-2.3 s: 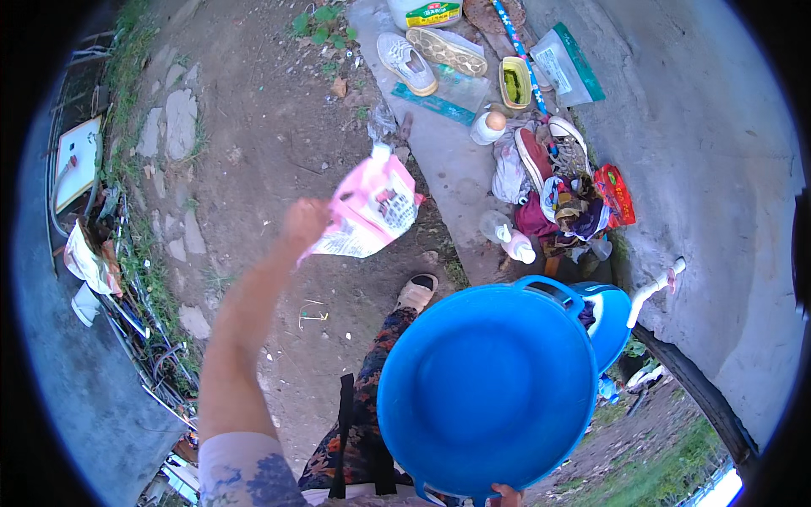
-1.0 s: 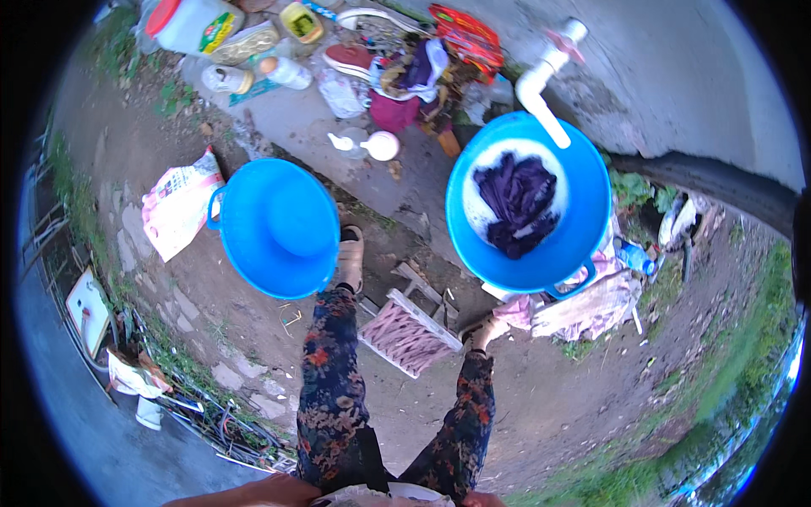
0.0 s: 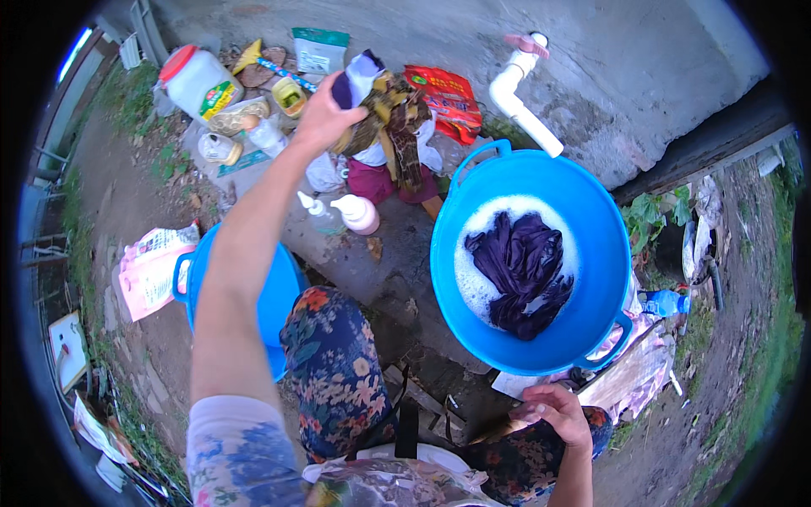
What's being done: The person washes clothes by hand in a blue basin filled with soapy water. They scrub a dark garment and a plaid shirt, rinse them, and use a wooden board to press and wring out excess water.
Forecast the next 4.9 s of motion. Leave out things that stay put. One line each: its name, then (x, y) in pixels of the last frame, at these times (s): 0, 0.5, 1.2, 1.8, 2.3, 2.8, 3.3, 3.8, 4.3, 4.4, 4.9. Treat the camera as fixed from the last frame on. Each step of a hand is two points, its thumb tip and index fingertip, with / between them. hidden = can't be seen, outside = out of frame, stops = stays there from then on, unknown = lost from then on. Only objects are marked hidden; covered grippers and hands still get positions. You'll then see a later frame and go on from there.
brown plaid shirt bundle: (384, 112) (169, 235) (256, 306) (256, 306) hidden hidden hidden hidden hidden hidden hidden
white cloth: (424, 146) (424, 146) (411, 140) (221, 268) (259, 297) stops
dark purple garment: (521, 271) (521, 271) (521, 271) (521, 271) (521, 271) (507, 299) (527, 272) (507, 284) (498, 290) (500, 278) (513, 259)
left hand: (358, 113)/(334, 74) (140, 285)/(119, 238) (392, 139)/(388, 122) (182, 264)/(166, 227) (467, 255)/(481, 214) (533, 235)/(510, 204) (529, 283)/(513, 245) (494, 293)/(498, 263) (493, 274)/(495, 265) (500, 281)/(499, 257) (520, 295)/(539, 254)
right hand: (535, 409)/(530, 395) (523, 388)/(523, 374) (538, 401)/(542, 389) (523, 395)/(528, 379) (550, 369)/(551, 350) (526, 251)/(542, 246) (567, 220)/(576, 223) (482, 257)/(497, 250) (481, 265)/(500, 259) (499, 237)/(516, 236) (547, 246)/(564, 241)

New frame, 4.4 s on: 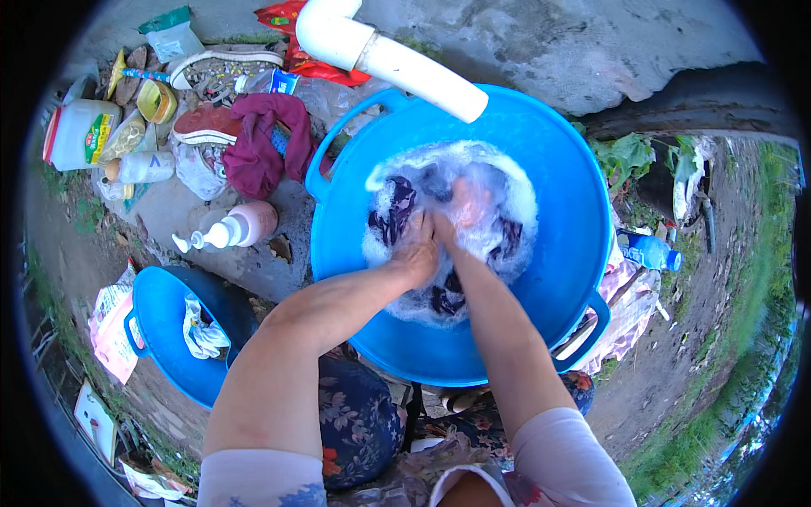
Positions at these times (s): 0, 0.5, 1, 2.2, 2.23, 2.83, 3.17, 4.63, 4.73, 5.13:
dark purple garment: (444, 234) (456, 212) (456, 227) (465, 200) (468, 204) (466, 221) (453, 230) (437, 250) (423, 243) (436, 245)
left hand: (441, 247)/(436, 214) (467, 267)/(485, 217) (458, 276)/(447, 221) (453, 250)/(467, 207) (450, 266)/(474, 227) (447, 274)/(445, 224) (431, 264)/(442, 230) (413, 239)/(427, 216) (444, 237)/(449, 215) (425, 237)/(441, 204)
right hand: (429, 197)/(454, 186) (496, 195)/(520, 182) (471, 180)/(486, 171) (517, 193)/(524, 174) (528, 191)/(532, 175) (488, 182)/(501, 160) (440, 216)/(454, 202) (417, 241)/(430, 226) (426, 201)/(439, 184) (451, 224)/(458, 215)

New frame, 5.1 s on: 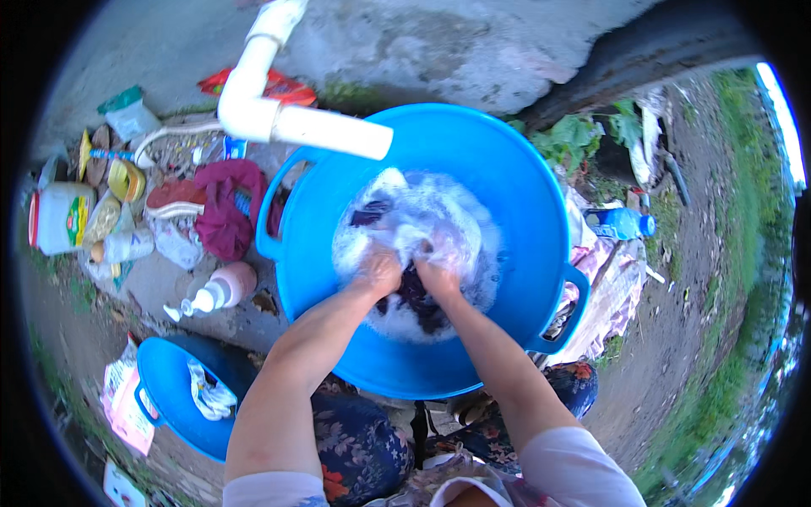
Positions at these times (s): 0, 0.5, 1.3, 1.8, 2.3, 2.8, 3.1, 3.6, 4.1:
dark purple garment: (408, 273) (427, 261) (390, 254) (408, 235) (409, 252) (393, 271) (413, 248) (393, 261) (401, 264)
left hand: (395, 267)/(404, 233) (406, 295)/(401, 227) (390, 269)/(389, 235) (396, 254)/(397, 223) (397, 279)/(395, 251) (395, 270)/(396, 246) (391, 258)/(392, 211) (305, 381)/(306, 377) (290, 377)/(297, 369)
right hand: (415, 251)/(421, 241) (436, 233)/(449, 232) (397, 220)/(407, 213) (417, 197)/(429, 180) (376, 280)/(387, 271) (396, 243)/(409, 242) (425, 242)/(439, 235) (440, 287)/(446, 270) (448, 283)/(454, 267)

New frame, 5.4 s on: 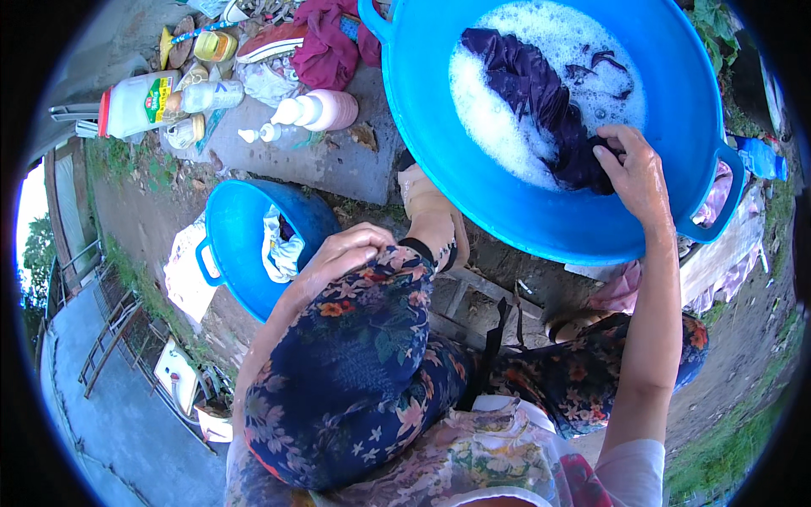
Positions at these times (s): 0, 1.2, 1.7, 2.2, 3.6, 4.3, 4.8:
dark purple garment: (542, 106) (547, 117) (550, 133) (566, 110) (547, 96) (546, 88) (547, 71)
left hand: (371, 252)/(384, 256) (533, 150)/(518, 101) (528, 154)/(525, 130) (537, 84)/(515, 74) (555, 85)/(543, 27) (538, 134)/(544, 71) (542, 72)/(539, 24)
right hand: (600, 149)/(603, 131) (565, 114)/(579, 104) (556, 108)/(563, 85) (593, 45)/(606, 42) (603, 99)/(608, 97) (550, 53)/(559, 48) (574, 19)/(581, 24)

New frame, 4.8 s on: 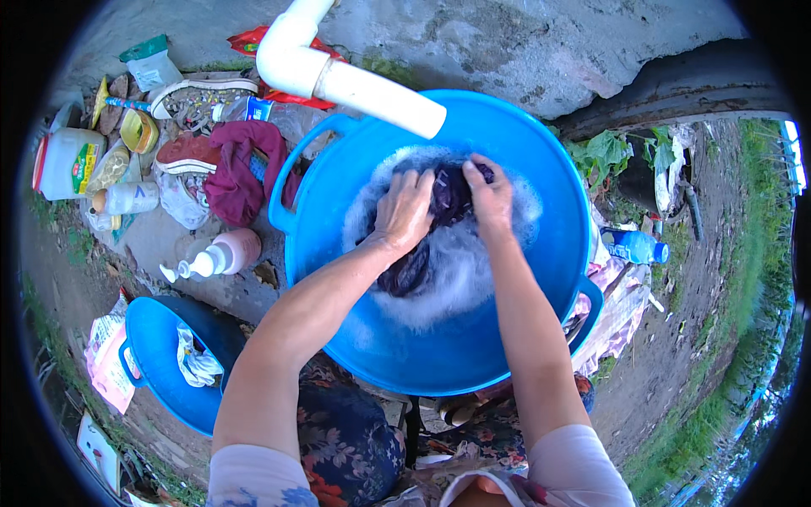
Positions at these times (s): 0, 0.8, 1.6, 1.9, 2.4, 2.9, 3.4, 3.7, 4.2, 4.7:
dark purple garment: (431, 215) (443, 236) (428, 248) (421, 261) (418, 259) (414, 263) (441, 236) (428, 245) (423, 228) (421, 253)
left hand: (426, 216)/(430, 169) (427, 282)/(436, 231) (440, 276)/(410, 213) (414, 277)/(409, 218) (403, 261)/(403, 224) (411, 254)/(408, 234) (441, 312)/(472, 249) (418, 285)/(419, 245) (392, 196)/(382, 171) (414, 270)/(416, 222)
right hand: (464, 163)/(471, 160) (457, 197)/(474, 190) (498, 207)/(518, 197) (440, 238)/(444, 236) (445, 226)/(455, 216) (423, 234)/(445, 222) (489, 181)/(504, 179) (409, 263)/(424, 248) (431, 258)/(440, 244) (400, 264)/(426, 251)

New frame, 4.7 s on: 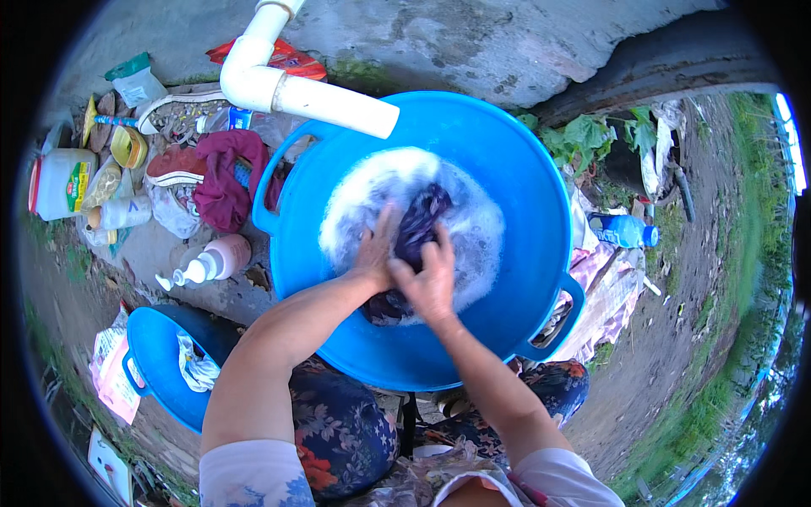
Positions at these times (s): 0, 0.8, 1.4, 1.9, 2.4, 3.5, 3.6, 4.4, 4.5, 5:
dark purple garment: (412, 247) (431, 208) (450, 226) (432, 244) (430, 243) (496, 222) (482, 222) (439, 227) (445, 243) (489, 229)
left hand: (407, 264)/(407, 217) (399, 250)/(412, 216) (414, 222)/(390, 182) (270, 454)/(272, 438) (292, 456)/(295, 450) (441, 264)/(444, 233) (423, 261)/(426, 233) (401, 244)/(406, 183) (401, 250)/(407, 202) (433, 265)/(442, 193)
right hand: (391, 259)/(417, 245) (445, 183)/(458, 178) (495, 205)/(493, 209) (472, 300)/(479, 274) (464, 299)/(471, 275) (571, 241)/(571, 192) (553, 228)/(553, 186) (456, 219)/(479, 201) (454, 233)/(472, 212) (544, 241)/(550, 186)

